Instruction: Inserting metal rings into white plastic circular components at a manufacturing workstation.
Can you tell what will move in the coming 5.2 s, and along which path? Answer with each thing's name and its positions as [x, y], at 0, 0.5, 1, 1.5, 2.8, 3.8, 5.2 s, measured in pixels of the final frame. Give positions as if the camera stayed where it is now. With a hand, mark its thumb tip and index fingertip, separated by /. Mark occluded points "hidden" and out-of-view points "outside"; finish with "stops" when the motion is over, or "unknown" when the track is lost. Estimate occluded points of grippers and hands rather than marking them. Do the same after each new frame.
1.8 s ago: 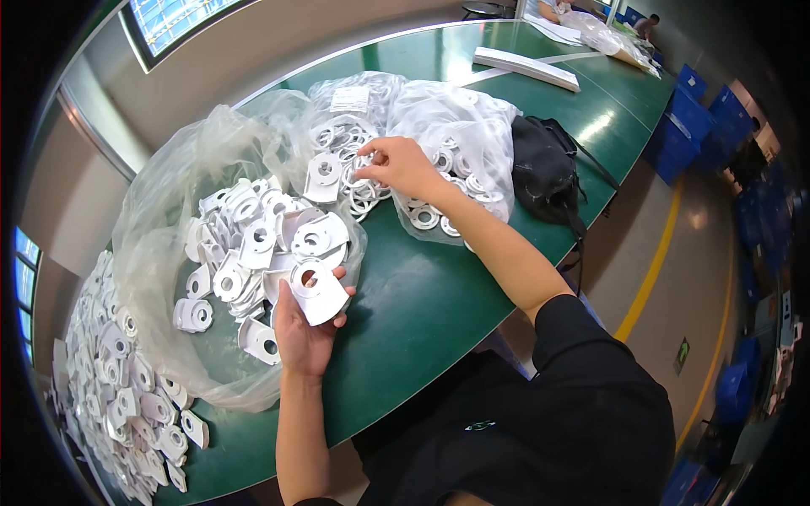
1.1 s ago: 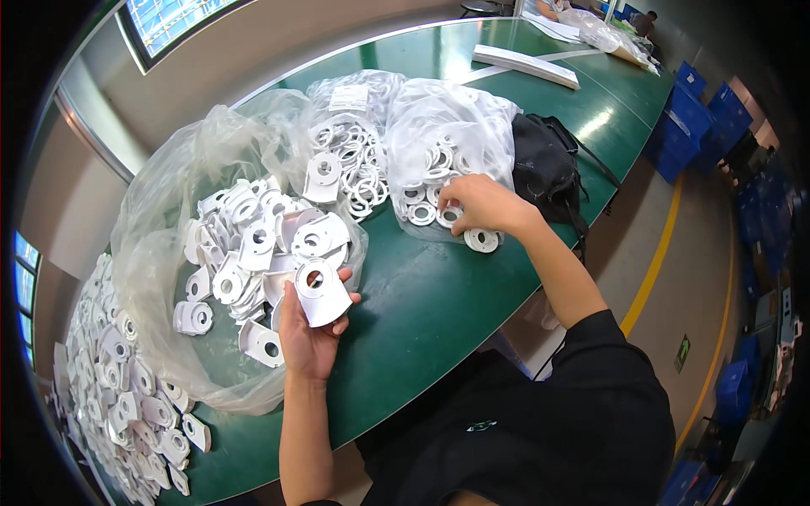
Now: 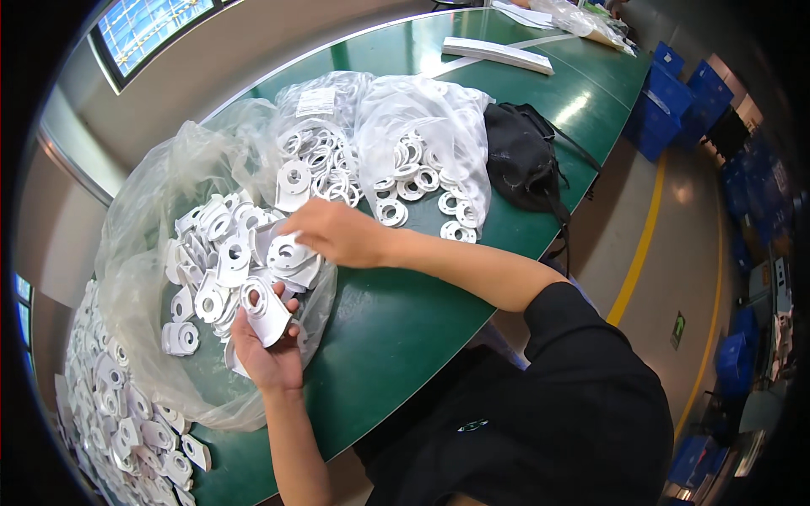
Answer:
white plastic bracket plate: [265, 311] [275, 304] [258, 304] [284, 298] [309, 290] [312, 306] [326, 308]
white plastic flanged ring: [256, 297] [261, 290] [242, 297] [269, 290] [299, 280] [308, 291] [313, 308]
white C-shaped retaining ring: hidden hidden hidden [345, 169] [310, 241] [309, 289] [313, 308]
left hand: [240, 307]/[255, 287] [246, 300]/[260, 283] [236, 300]/[244, 285] [280, 290]/[281, 272] [316, 304]/[301, 268] [309, 306]/[304, 284] [291, 302]/[302, 315]
right hand: [296, 250]/[286, 239] [306, 260]/[296, 245] [316, 228]/[304, 218] [343, 166]/[345, 156] [308, 231]/[289, 227] [296, 276]/[295, 275] [301, 296]/[301, 294]

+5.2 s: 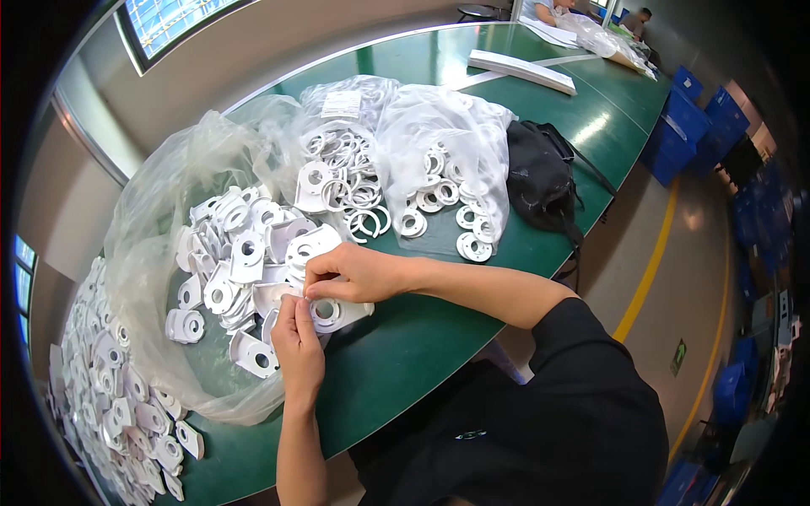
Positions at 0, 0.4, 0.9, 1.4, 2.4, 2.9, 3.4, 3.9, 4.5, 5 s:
white plastic bracket plate: [337, 310] [324, 311] [315, 290] [226, 289] hidden hidden hidden hidden hidden hidden
white plastic flanged ring: [324, 309] [310, 307] [311, 278] [219, 279] hidden hidden hidden hidden hidden hidden
white C-shaped retaining ring: [324, 309] [310, 307] [311, 278] [219, 279] hidden hidden hidden hidden hidden hidden
white plastic bracket plate: [313, 245] [313, 245] [313, 245] [313, 245] [318, 241] [301, 294] [286, 307] [302, 307] [310, 304] [314, 304]
white plastic flanged ring: [410, 223] [410, 223] [410, 223] [408, 209] [404, 180] [289, 282] [276, 294] [292, 293] [301, 290] [304, 288]
white C-shaped retaining ring: hidden hidden hidden hidden hidden hidden hidden [363, 184] [373, 157] [366, 168]
left hand: [302, 300]/[312, 315] [291, 295]/[301, 298] [330, 308]/[305, 297] [230, 304]/[229, 300] [313, 269]/[304, 251] [270, 280]/[289, 262] [259, 298]/[278, 287] [279, 295]/[292, 284] [294, 296]/[303, 278] [303, 297]/[309, 279]
right hand: [314, 296]/[313, 294] [310, 293]/[312, 292] [306, 291]/[319, 270] [336, 218]/[335, 221] [412, 201]/[395, 179] [314, 271]/[306, 260] [343, 208]/[341, 174] [361, 188]/[368, 179] [373, 166]/[375, 158] [368, 163]/[370, 158]

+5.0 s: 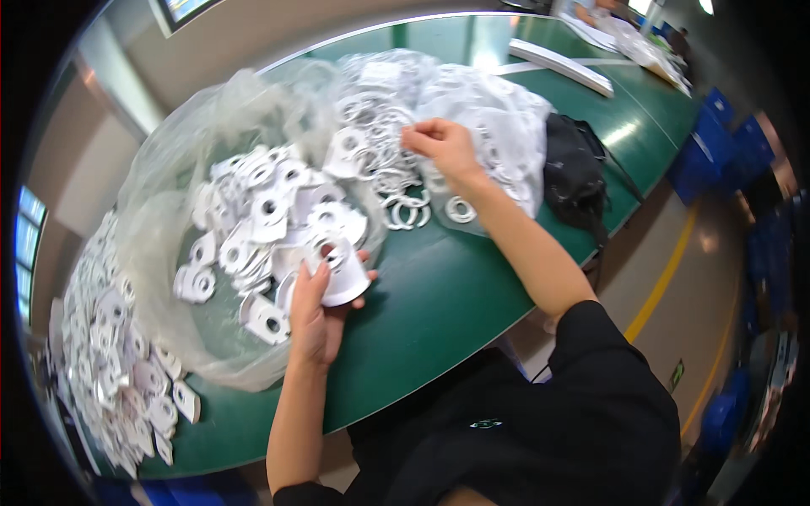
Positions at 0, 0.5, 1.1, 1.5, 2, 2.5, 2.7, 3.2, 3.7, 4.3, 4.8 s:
white plastic bracket plate: [338, 269] [336, 260] [345, 264] [361, 276] [355, 275] [366, 291] [365, 297] [352, 263] [362, 286] [338, 260] [354, 267]
white plastic flanged ring: [329, 253] [330, 245] [342, 247] [364, 258] [357, 257] [366, 273] [365, 281] [341, 263] [347, 284] [335, 249] [343, 253]
white C-shaped retaining ring: [402, 139] [392, 154] [365, 245] [366, 260] [356, 259] [368, 276] [366, 282] [341, 263] [347, 285] [335, 249] [343, 253]
left hand: [327, 262]/[334, 244] [349, 269]/[336, 238] [354, 279]/[342, 240] [363, 286]/[362, 247] [358, 273]/[364, 250] [346, 271]/[346, 277] [342, 274]/[344, 285] [309, 267]/[328, 254] [323, 266]/[327, 281] [353, 277]/[330, 254] [360, 283]/[338, 250]
right hand: [406, 134]/[408, 130] [395, 145]/[395, 139] [359, 225]/[341, 221] [368, 253]/[346, 259] [347, 242]/[334, 238] [353, 257]/[356, 251] [351, 267]/[353, 259] [338, 238]/[335, 241] [343, 265]/[346, 265] [332, 259]/[348, 241] [338, 247]/[354, 239]

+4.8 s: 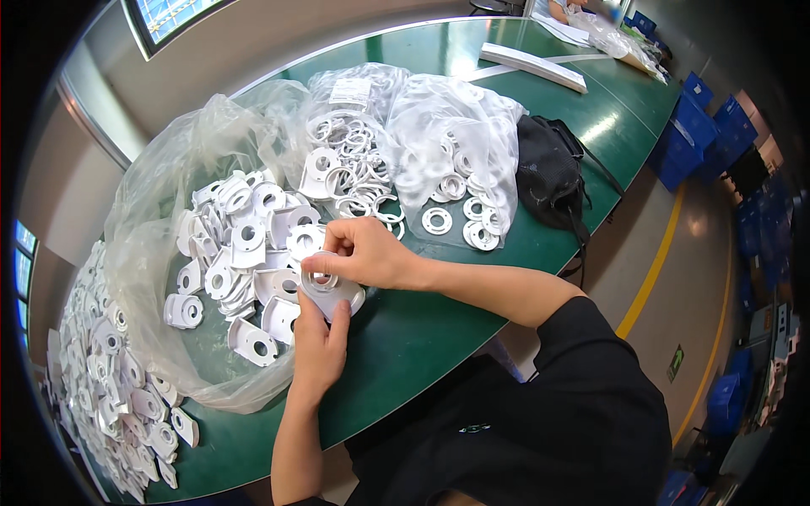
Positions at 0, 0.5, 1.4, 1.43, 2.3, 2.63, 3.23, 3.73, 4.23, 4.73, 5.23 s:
white plastic bracket plate: [333, 288] [316, 285] hidden hidden hidden hidden hidden hidden hidden hidden hidden
white plastic bracket plate: [306, 242] [306, 242] [317, 251] [319, 249] [331, 274] [338, 306] [322, 290] [328, 287] [347, 295] [350, 299] [342, 297]
white plastic flanged ring: [437, 220] [433, 222] [428, 225] [428, 226] [323, 264] [337, 288] [313, 277] [317, 275] [344, 280] [344, 285] [337, 282]
white C-shaped retaining ring: hidden hidden hidden hidden hidden hidden [386, 181] [349, 236] [346, 282] [346, 286] [339, 282]
left hand: [340, 303]/[317, 272] [312, 304]/[305, 279] [317, 274]/[301, 242] [328, 272]/[311, 240] [323, 295]/[323, 268] [336, 301]/[352, 293] [310, 280]/[326, 270] [336, 296]/[326, 264] [342, 309]/[343, 269] [343, 295]/[347, 269] [338, 296]/[338, 267]
right hand: [316, 270]/[331, 260] [337, 237]/[329, 241] [439, 225]/[437, 207] [434, 225]/[433, 207] [318, 260]/[299, 238] [333, 284]/[299, 280] [383, 183]/[382, 168] [345, 224]/[327, 216] [345, 274]/[326, 280] [339, 278]/[319, 282] [329, 268]/[315, 263]

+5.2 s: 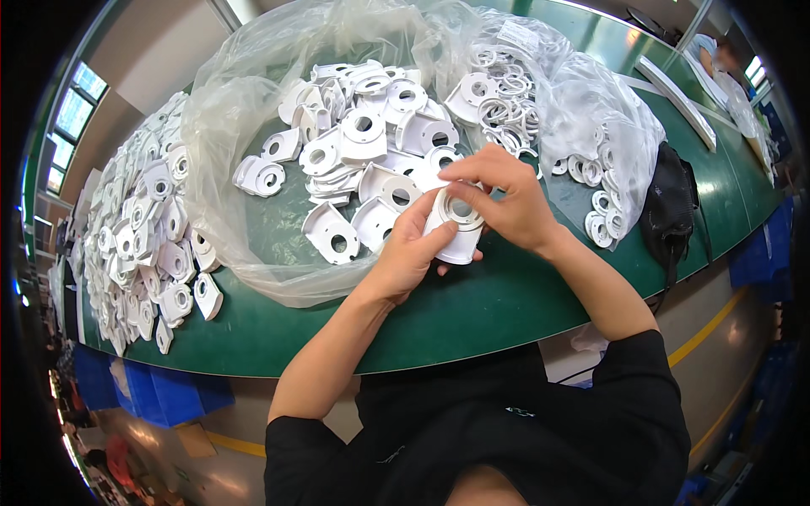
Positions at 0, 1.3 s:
left hand: [455, 222]/[462, 193] [438, 200]/[448, 216]

